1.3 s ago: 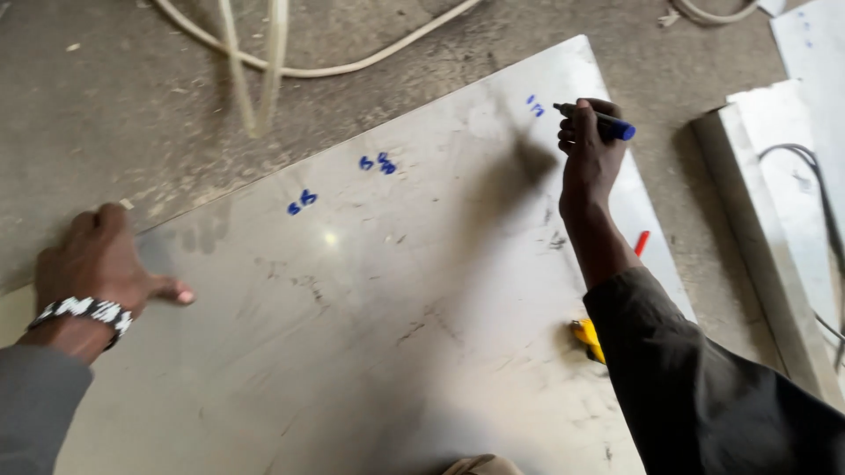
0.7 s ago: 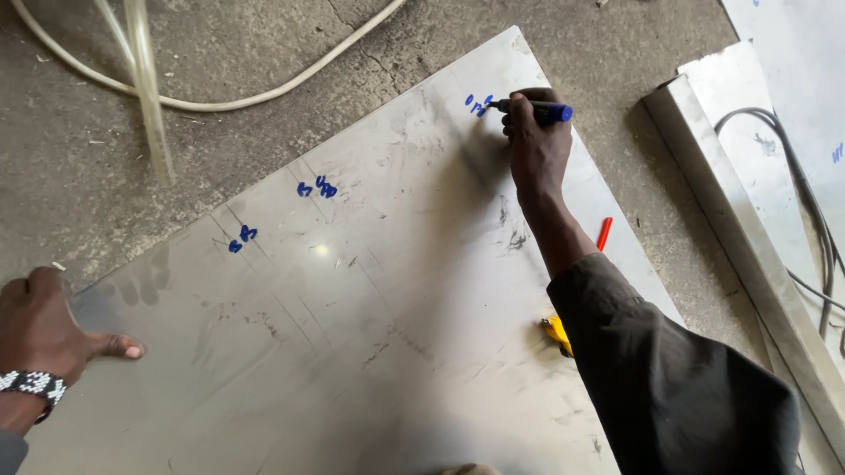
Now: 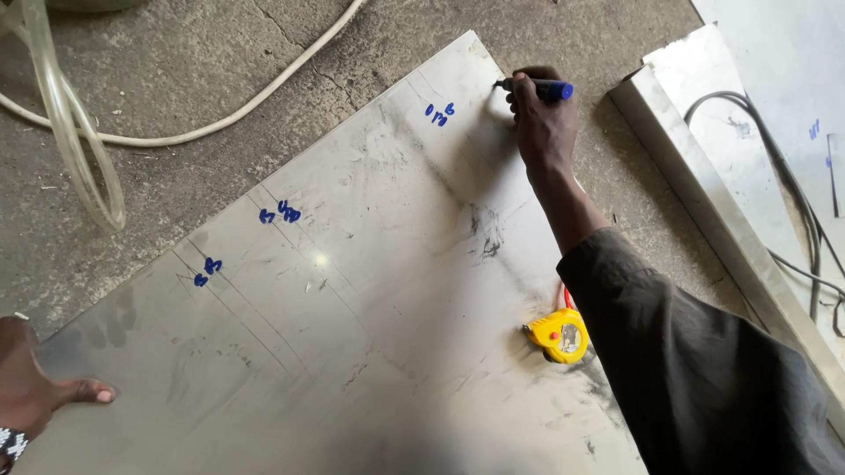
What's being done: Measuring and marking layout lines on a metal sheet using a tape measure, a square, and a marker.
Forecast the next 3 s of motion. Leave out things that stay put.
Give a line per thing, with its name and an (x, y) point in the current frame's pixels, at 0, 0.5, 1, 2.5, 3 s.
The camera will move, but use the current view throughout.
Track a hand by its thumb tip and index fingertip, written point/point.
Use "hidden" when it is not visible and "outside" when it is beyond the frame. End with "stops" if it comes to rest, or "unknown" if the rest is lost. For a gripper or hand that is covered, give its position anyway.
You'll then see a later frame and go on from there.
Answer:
blue marker pen: (535, 87) (554, 97) (615, 128) (730, 287) (752, 270)
blue marker cap: hidden hidden (408, 177) (714, 224) (724, 250)
right hand: (519, 75)/(512, 75) (539, 86)/(532, 86) (617, 120)/(614, 104) (767, 289)/(725, 288) (784, 344)/(791, 325)

